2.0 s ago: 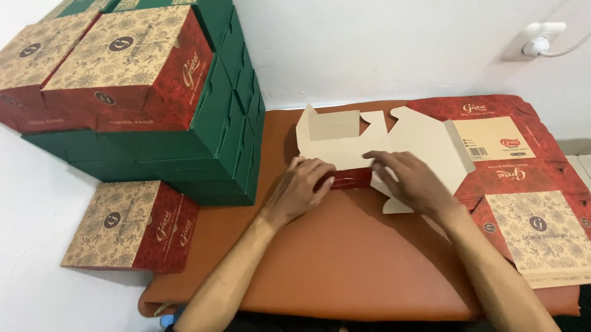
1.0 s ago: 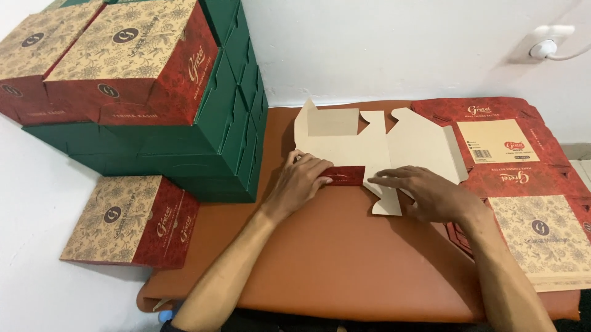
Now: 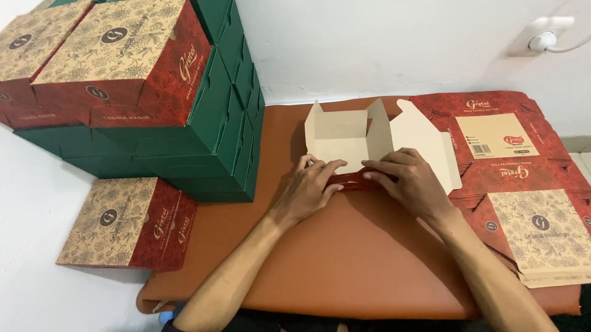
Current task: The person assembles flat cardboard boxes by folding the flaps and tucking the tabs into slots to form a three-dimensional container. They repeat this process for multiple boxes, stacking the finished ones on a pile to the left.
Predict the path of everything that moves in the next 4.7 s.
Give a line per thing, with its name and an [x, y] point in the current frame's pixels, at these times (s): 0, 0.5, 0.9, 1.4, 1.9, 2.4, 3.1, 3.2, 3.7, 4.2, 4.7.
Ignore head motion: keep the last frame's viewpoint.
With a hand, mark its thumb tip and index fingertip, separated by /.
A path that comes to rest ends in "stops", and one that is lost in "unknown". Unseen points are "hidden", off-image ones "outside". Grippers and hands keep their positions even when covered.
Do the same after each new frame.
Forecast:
red and tan cardboard box: [371, 150] [365, 149] [366, 150] [344, 153] [348, 159] [340, 149] stops
left hand: [338, 187]/[344, 165] [337, 186]/[343, 163] [344, 200]/[342, 169] [339, 181]/[343, 163] [327, 191]/[332, 188] [336, 181]/[344, 159] [318, 184]/[338, 166] [311, 186]/[333, 174] [332, 167]/[327, 164] [333, 167]/[338, 160] [336, 174]/[343, 168]
right hand: [368, 174]/[369, 165] [355, 183]/[356, 177] [357, 181]/[357, 174] [363, 176]/[370, 179] [405, 150]/[389, 136] [360, 183]/[367, 181] [365, 171]/[369, 159] [366, 174]/[370, 164] [361, 174]/[370, 165] [350, 178]/[350, 161] [348, 178]/[346, 169]

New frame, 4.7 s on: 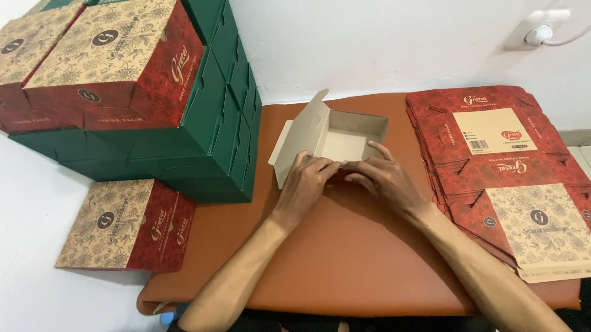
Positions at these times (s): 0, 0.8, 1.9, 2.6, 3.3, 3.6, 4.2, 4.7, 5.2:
red and tan cardboard box: [339, 144] [353, 168] [351, 160] [351, 163] [352, 165] [351, 165] [349, 160] stops
left hand: [333, 172]/[340, 166] [325, 167]/[327, 166] [297, 144]/[301, 136] [309, 160]/[312, 137] [312, 159]/[314, 142] [311, 166]/[313, 146] [328, 187]/[335, 146] [323, 178]/[339, 160] [323, 177]/[338, 161]
right hand: [345, 176]/[343, 167] [401, 157]/[383, 154] [392, 138]/[407, 130] [389, 152]/[385, 127] [389, 154]/[387, 134] [392, 158]/[387, 140] [366, 177]/[360, 153] [361, 181]/[351, 165] [363, 180]/[351, 167]

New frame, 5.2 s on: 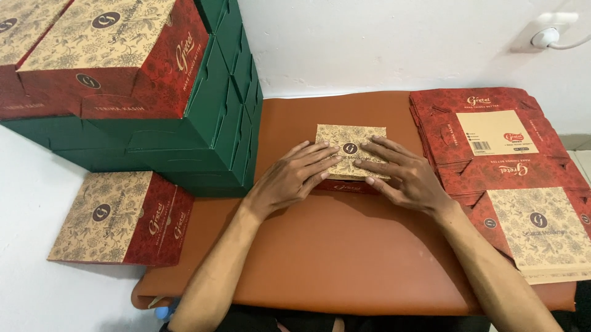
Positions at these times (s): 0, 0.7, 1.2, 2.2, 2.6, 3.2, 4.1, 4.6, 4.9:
red and tan cardboard box: [350, 158] [350, 158] [350, 158] [318, 187] [70, 261] [64, 210] stops
red and tan flat box blank: [514, 176] [514, 176] [514, 176] [514, 176] [514, 176] [514, 176] [520, 195] [569, 133] [552, 150]
left hand: [327, 174]/[342, 158] [327, 177]/[342, 161] [330, 191]/[344, 168] [323, 237]/[284, 176] [125, 295]/outside [199, 256]/[171, 251] [336, 196]/[336, 171] [335, 197]/[333, 159] [333, 197]/[334, 160]
right hand: [367, 179]/[355, 165] [364, 183]/[355, 165] [354, 187]/[345, 174] [402, 168]/[381, 135] [384, 154]/[384, 131] [423, 156]/[440, 143] [469, 128]/[478, 141] outside unknown

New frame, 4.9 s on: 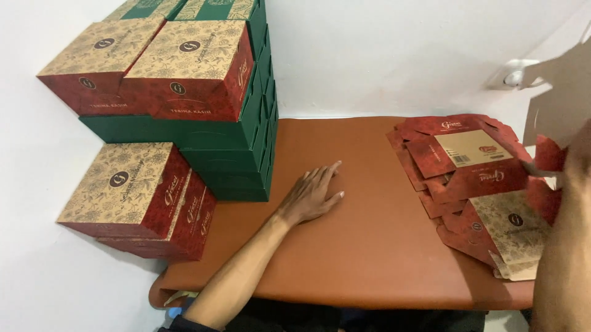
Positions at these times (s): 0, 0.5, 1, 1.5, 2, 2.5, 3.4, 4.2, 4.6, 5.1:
red and tan flat box blank: [511, 150] [494, 177] [502, 187] [541, 111] [507, 189] [501, 115] [351, 182] [348, 181] [351, 175] [354, 173]
left hand: [340, 194]/[340, 164] [339, 195]/[340, 165] [341, 196]/[340, 166] [341, 196]/[338, 166] [341, 196]/[338, 165] [335, 179]/[332, 151] [310, 178]/[293, 144] [334, 198]/[325, 160] [336, 192]/[325, 168] [355, 209]/[355, 201]

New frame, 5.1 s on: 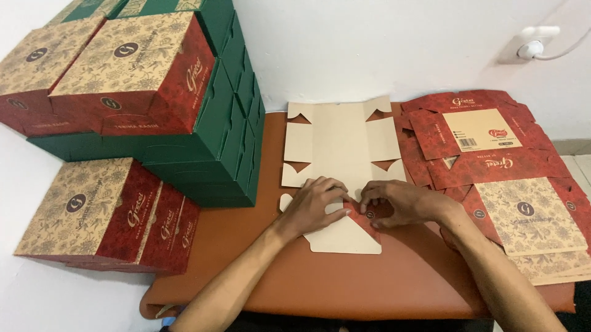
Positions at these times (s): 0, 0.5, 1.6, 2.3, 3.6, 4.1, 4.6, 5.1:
left hand: [348, 212]/[348, 202] [308, 174]/[295, 183] [312, 232]/[311, 228] [324, 212]/[317, 203] [334, 252]/[313, 233] [329, 251]/[314, 232] [323, 197]/[317, 182] [318, 192]/[292, 163]
right hand: [372, 226]/[367, 213] [353, 219]/[362, 210] [340, 217]/[339, 207] [369, 192]/[377, 198] [364, 251]/[373, 234] [372, 252]/[369, 232] [391, 171]/[393, 154] [363, 183]/[357, 181]

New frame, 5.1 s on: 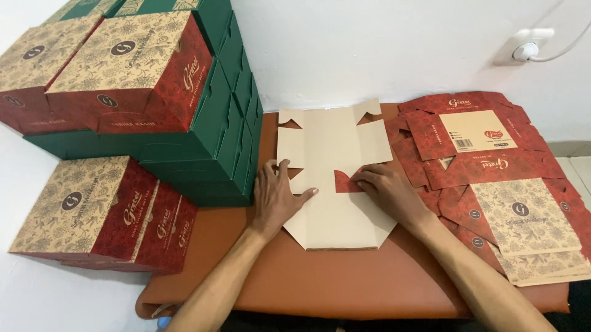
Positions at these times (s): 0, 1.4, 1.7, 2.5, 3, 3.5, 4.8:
red and tan flat box blank: [336, 175] [333, 174] [334, 174] [335, 170] [330, 153] [345, 162] [334, 173]
left hand: [314, 192]/[288, 164] [304, 175]/[302, 177] [302, 191]/[301, 194] [323, 252]/[320, 229] [313, 182]/[306, 181] [314, 183]/[285, 148] [335, 196]/[334, 168]
right hand: [359, 183]/[354, 181] [357, 188]/[341, 190] [355, 193]/[339, 188] [376, 183]/[374, 176] [372, 198]/[369, 179] [394, 155]/[401, 139] [341, 183]/[341, 164]

